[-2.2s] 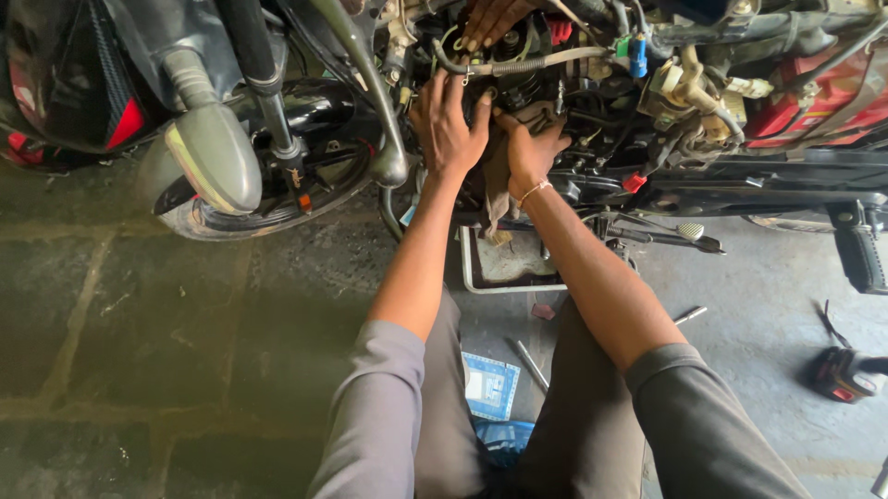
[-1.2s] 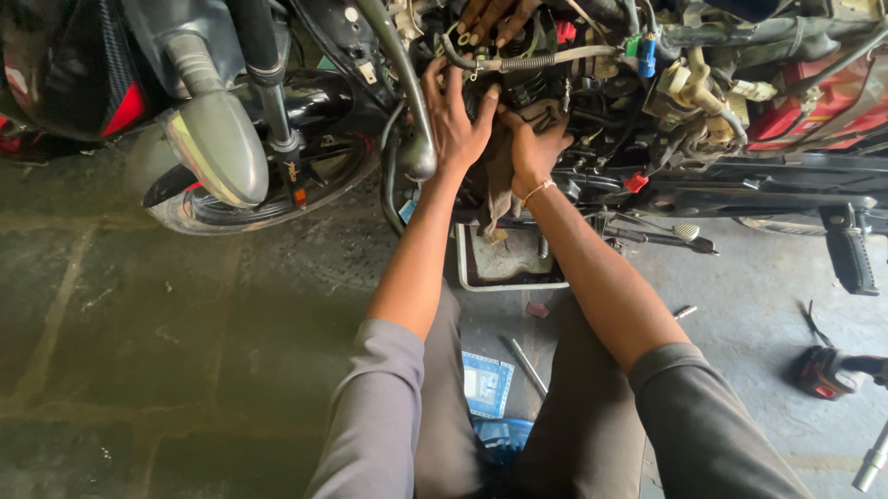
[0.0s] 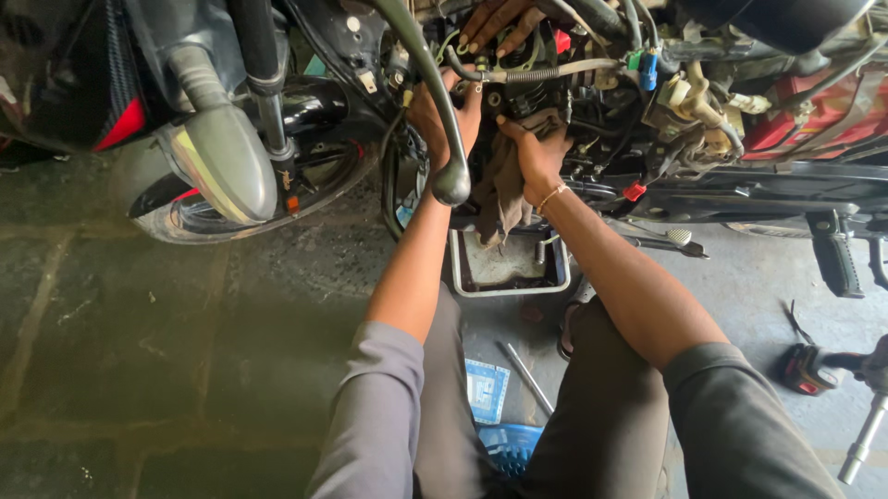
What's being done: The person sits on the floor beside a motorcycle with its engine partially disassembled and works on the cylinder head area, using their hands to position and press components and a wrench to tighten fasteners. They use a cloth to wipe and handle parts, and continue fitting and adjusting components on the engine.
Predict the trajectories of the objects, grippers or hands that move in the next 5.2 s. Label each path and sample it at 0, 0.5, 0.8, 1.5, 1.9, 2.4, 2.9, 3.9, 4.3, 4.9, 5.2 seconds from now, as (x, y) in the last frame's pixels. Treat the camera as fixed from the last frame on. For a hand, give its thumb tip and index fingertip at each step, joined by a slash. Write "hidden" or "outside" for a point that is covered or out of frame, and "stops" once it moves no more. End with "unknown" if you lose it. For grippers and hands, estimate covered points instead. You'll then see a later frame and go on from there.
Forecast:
left hand: (477, 79)/(469, 69) (474, 74)/(458, 60) (437, 81)/(423, 73) (445, 87)/(460, 105) (449, 85)/(467, 99) (448, 80)/(473, 104) (448, 82)/(476, 109) (453, 53)/(446, 83) (447, 56)/(439, 92) stops
right hand: (500, 123)/(554, 114) (496, 119)/(544, 110) (499, 123)/(545, 111) (497, 118)/(549, 109) (497, 119)/(549, 109) (504, 116)/(536, 109) stops

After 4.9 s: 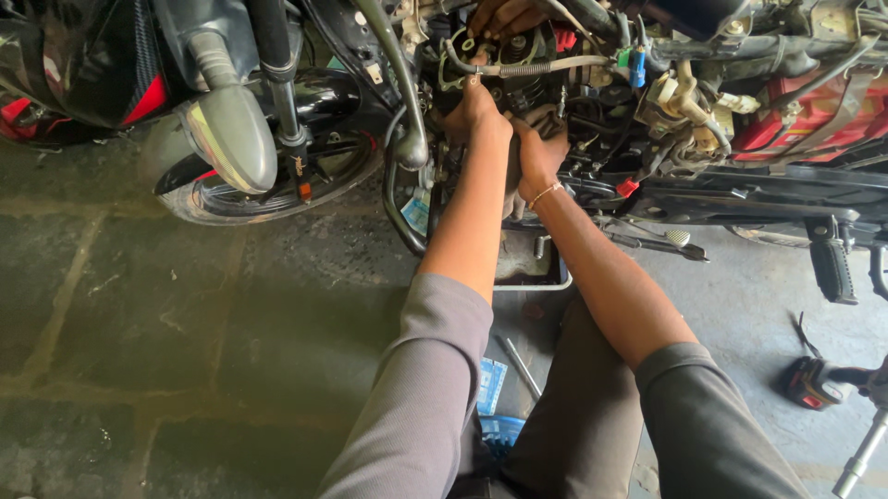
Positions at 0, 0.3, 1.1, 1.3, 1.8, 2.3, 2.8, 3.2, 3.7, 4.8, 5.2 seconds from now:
brown cloth rag: (515, 171) (514, 170) (514, 171) (514, 168) (515, 170) (515, 169) (514, 169) (515, 169) (515, 172) (523, 315) (530, 365)
left hand: (457, 55)/(452, 90) (458, 55)/(454, 90) (462, 55)/(460, 90) (463, 57)/(462, 91) (468, 56)/(468, 90) (469, 56)/(470, 90) (472, 58)/(473, 91) (475, 57)/(477, 91) (477, 55)/(471, 97) (481, 61)/(474, 101) (484, 62)/(476, 102)
right hand: (511, 111)/(544, 104) (511, 113)/(545, 107) (511, 115)/(547, 108) (512, 114)/(547, 106) (512, 113)/(544, 106) (510, 112)/(545, 107) (512, 116)/(547, 107) (512, 115)/(546, 108) (511, 119)/(544, 113) (521, 327)/(519, 307) (618, 285)/(618, 271)

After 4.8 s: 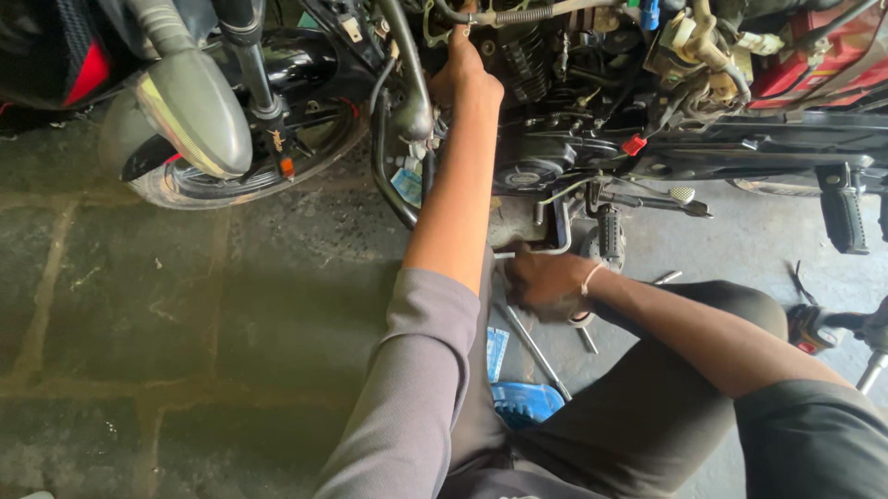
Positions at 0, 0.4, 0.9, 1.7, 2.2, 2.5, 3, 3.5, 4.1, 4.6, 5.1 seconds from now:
brown cloth rag: (522, 281) (526, 330) stops
left hand: (466, 8)/(459, 56) (468, 10)/(461, 57) (472, 20)/(465, 67) (473, 14)/(465, 66) (467, 16)/(457, 65) (465, 23)/(457, 71) (467, 16)/(440, 70) (471, 12)/(440, 70) (473, 7)/(427, 76) (471, 7)/(443, 63) outside/(457, 37)
right hand: (520, 294)/(517, 274) (626, 248)/(626, 233) (746, 313)/(761, 301) (765, 338)/(777, 330) (754, 331)/(763, 323) (757, 327)/(764, 321) (748, 325)/(753, 319) (700, 293)/(696, 301) (526, 111)/(558, 72) (491, 64)/(554, 52) (495, 55)/(567, 59)

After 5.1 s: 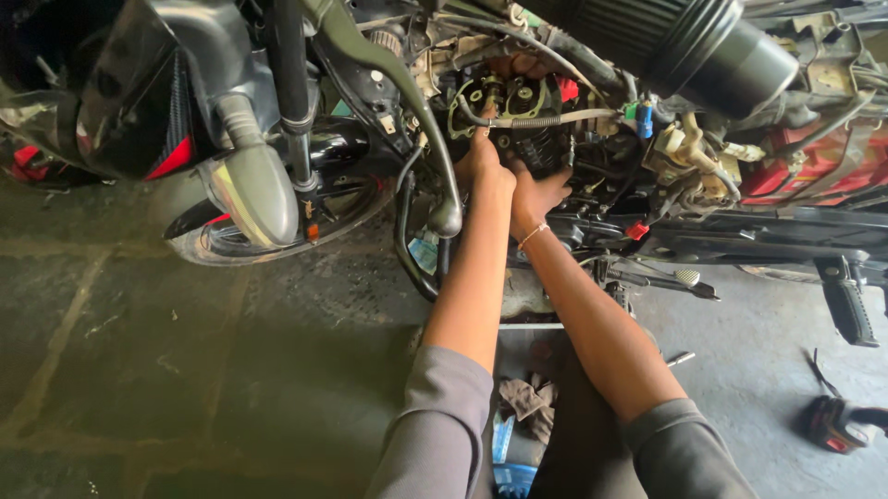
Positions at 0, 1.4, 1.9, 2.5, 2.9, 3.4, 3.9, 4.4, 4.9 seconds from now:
left hand: (485, 103)/(477, 131) (490, 104)/(491, 116) (493, 110)/(470, 134) (490, 111)/(457, 142) (487, 111)/(472, 127) (492, 111)/(455, 149) (487, 102)/(489, 116) (489, 115)/(468, 136) (484, 113)/(480, 125)

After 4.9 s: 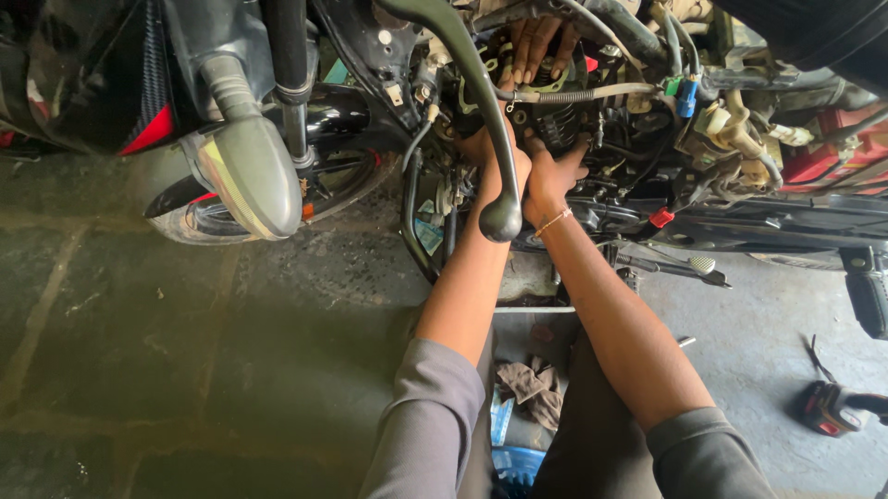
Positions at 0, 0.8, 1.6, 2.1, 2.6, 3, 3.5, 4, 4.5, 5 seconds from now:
left hand: (496, 83)/(489, 95) (497, 85)/(492, 86) (496, 83)/(492, 89) (497, 80)/(488, 89) (505, 74)/(493, 86) (495, 84)/(474, 96) (490, 91)/(492, 94) (509, 107)/(494, 87) (494, 81)/(498, 82) (496, 79)/(488, 78)

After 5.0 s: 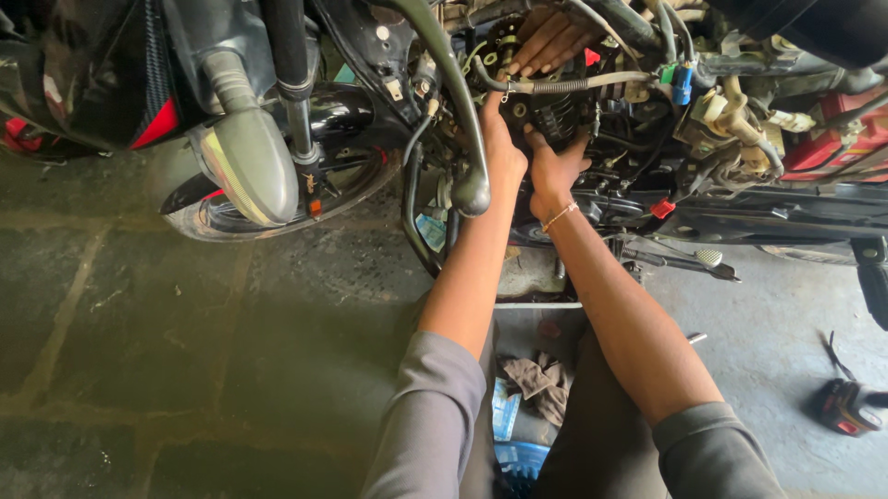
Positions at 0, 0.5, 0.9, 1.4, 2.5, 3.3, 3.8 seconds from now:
left hand: (498, 75)/(492, 74) (506, 89)/(496, 106) (510, 82)/(502, 100) (515, 162)/(503, 75) (522, 145)/(513, 67) (513, 143)/(514, 65) (516, 143)/(520, 72)
right hand: (524, 123)/(587, 107) (527, 122)/(594, 106) (524, 145)/(551, 114) (524, 154)/(525, 111) (528, 145)/(525, 106) (526, 148)/(519, 114) (523, 152)/(522, 115)

